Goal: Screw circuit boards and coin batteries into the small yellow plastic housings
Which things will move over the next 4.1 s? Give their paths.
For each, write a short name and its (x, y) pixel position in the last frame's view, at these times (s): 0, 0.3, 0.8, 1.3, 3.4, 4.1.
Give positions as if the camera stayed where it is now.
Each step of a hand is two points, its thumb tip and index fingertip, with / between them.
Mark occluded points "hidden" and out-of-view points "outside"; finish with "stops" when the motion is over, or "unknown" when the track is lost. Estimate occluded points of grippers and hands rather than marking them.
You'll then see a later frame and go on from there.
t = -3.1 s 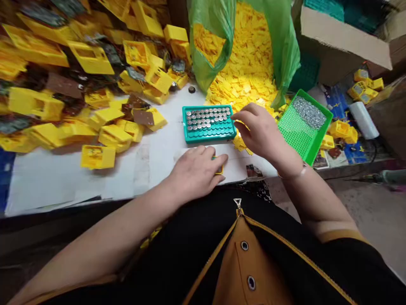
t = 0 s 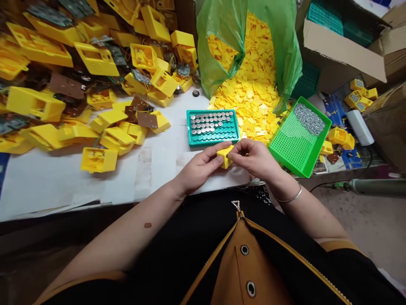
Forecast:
small yellow plastic housing: (225, 156) (229, 165) (222, 159) (221, 160) (253, 165) (272, 164)
electric screwdriver: (382, 186) (382, 186) (382, 186) (382, 186) hidden (383, 123)
small yellow battery cover: hidden hidden (262, 120) (242, 146) (256, 163) (275, 161)
left hand: (224, 156)/(230, 143) (225, 163)/(235, 151) (233, 158)/(228, 155) (224, 155)/(230, 155) (261, 160)/(256, 163) (283, 161)/(275, 165)
right hand: (227, 155)/(234, 154) (229, 159)/(234, 152) (261, 122)/(257, 120) (247, 154)/(240, 154) unknown

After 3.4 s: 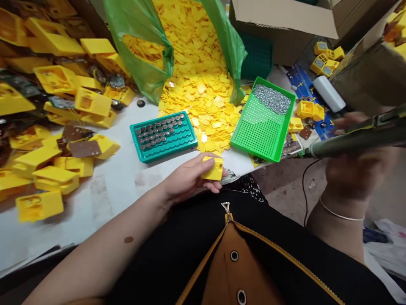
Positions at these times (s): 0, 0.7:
small yellow plastic housing: (213, 168) (239, 158)
small yellow battery cover: (216, 164) (242, 155)
left hand: (218, 161)/(219, 164) (248, 153)/(244, 158)

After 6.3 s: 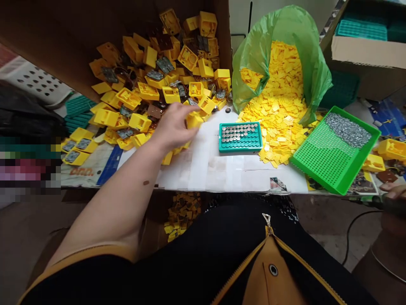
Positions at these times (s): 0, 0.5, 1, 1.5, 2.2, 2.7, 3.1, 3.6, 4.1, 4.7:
small yellow plastic housing: (194, 120) (145, 82) (169, 121) (237, 177) (240, 172) (231, 162) (245, 173) (247, 172) (248, 181) (245, 172)
small circuit board: hidden (165, 91) hidden hidden (238, 163) (243, 157) (249, 164) (257, 168) (264, 171) (258, 170)
small black round buzzer: hidden hidden hidden hidden hidden (264, 165) (251, 177) hidden hidden (249, 176)
left hand: (197, 126)/(197, 110) (163, 91)/(136, 66) (183, 137)/(174, 95) (234, 181)/(237, 170) (239, 175)/(238, 165) (226, 157)/(240, 159) (250, 183)/(251, 167) (257, 188)/(251, 164) (257, 187)/(253, 172) (253, 182)/(251, 166)

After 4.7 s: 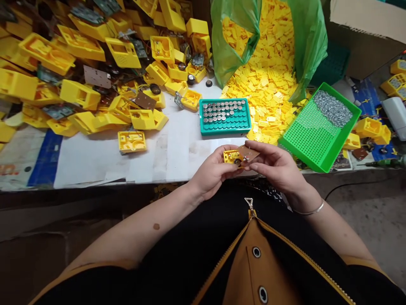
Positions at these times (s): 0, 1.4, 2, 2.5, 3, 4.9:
small yellow plastic housing: (232, 158) (233, 161) (233, 161) (232, 159) (234, 160) (275, 163)
electric screwdriver: (403, 163) (403, 163) (403, 163) (403, 163) (403, 163) outside
small circuit board: (248, 154) (239, 159) (239, 159) (236, 161) (236, 164) (275, 163)
left hand: (241, 168)/(239, 150) (236, 170)/(241, 151) (238, 171)/(241, 151) (238, 172)/(241, 149) (238, 178)/(243, 150) (276, 159)/(283, 156)
right hand: (249, 165)/(245, 145) (246, 162)/(236, 149) (245, 163)/(236, 152) (244, 165)/(232, 155) (247, 172)/(231, 167) outside

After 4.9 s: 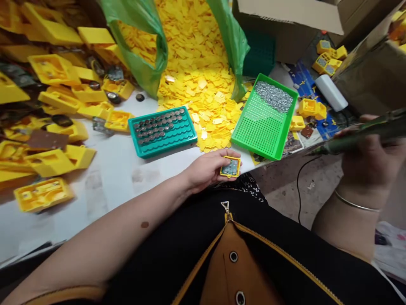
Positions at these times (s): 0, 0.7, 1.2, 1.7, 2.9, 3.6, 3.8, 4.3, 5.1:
small yellow plastic housing: (230, 167) (237, 158) (237, 159) (238, 158) (240, 160) (180, 169) (180, 172) (179, 169) (171, 179)
electric screwdriver: (365, 137) (348, 71) (345, 73) (323, 126) (331, 141) (364, 173) (378, 163) (382, 150) hidden
small circuit board: (230, 167) (237, 158) (237, 159) (238, 158) (240, 160) (211, 164) (200, 166) (178, 170) (171, 179)
left hand: (230, 163)/(237, 157) (239, 154)/(245, 152) (238, 155)/(245, 152) (239, 155)/(245, 149) (242, 159)/(245, 152) (189, 177)/(188, 165) (190, 176)/(182, 158) (190, 174)/(181, 158) (178, 181)/(176, 166)
right hand: (368, 136)/(362, 124) (311, 81)/(304, 62) (294, 88)/(294, 70) (323, 146)/(311, 129) (329, 148)/(318, 125) (345, 160)/(351, 151) (331, 158)/(342, 153) (326, 153)/(337, 149) (186, 114)/(186, 118)

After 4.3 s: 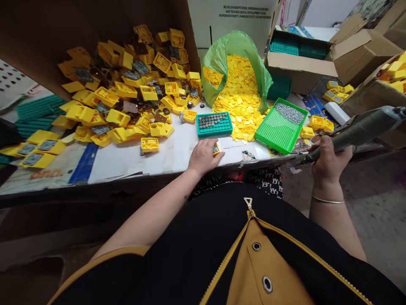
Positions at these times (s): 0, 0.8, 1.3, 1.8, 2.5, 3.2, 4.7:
small yellow plastic housing: (216, 148) (211, 152) (223, 145) (223, 144) (216, 129) (222, 134) (226, 140)
electric screwdriver: (355, 133) hidden hidden (310, 110) stops
small circuit board: (216, 148) (211, 152) (223, 144) (220, 142) hidden hidden hidden
silver coin battery: hidden hidden hidden (223, 115) (231, 119) (224, 130) hidden
left hand: (223, 152)/(219, 142) (215, 154)/(215, 145) (227, 151)/(229, 142) (222, 148)/(230, 142) (214, 125)/(223, 125) (218, 131)/(224, 128) (223, 135)/(229, 133)
right hand: (319, 138)/(330, 139) (228, 113)/(226, 118) (227, 117)/(226, 122) (224, 117)/(226, 121) (232, 119)/(231, 119) (226, 132)/(224, 131) (223, 137)/(231, 136)

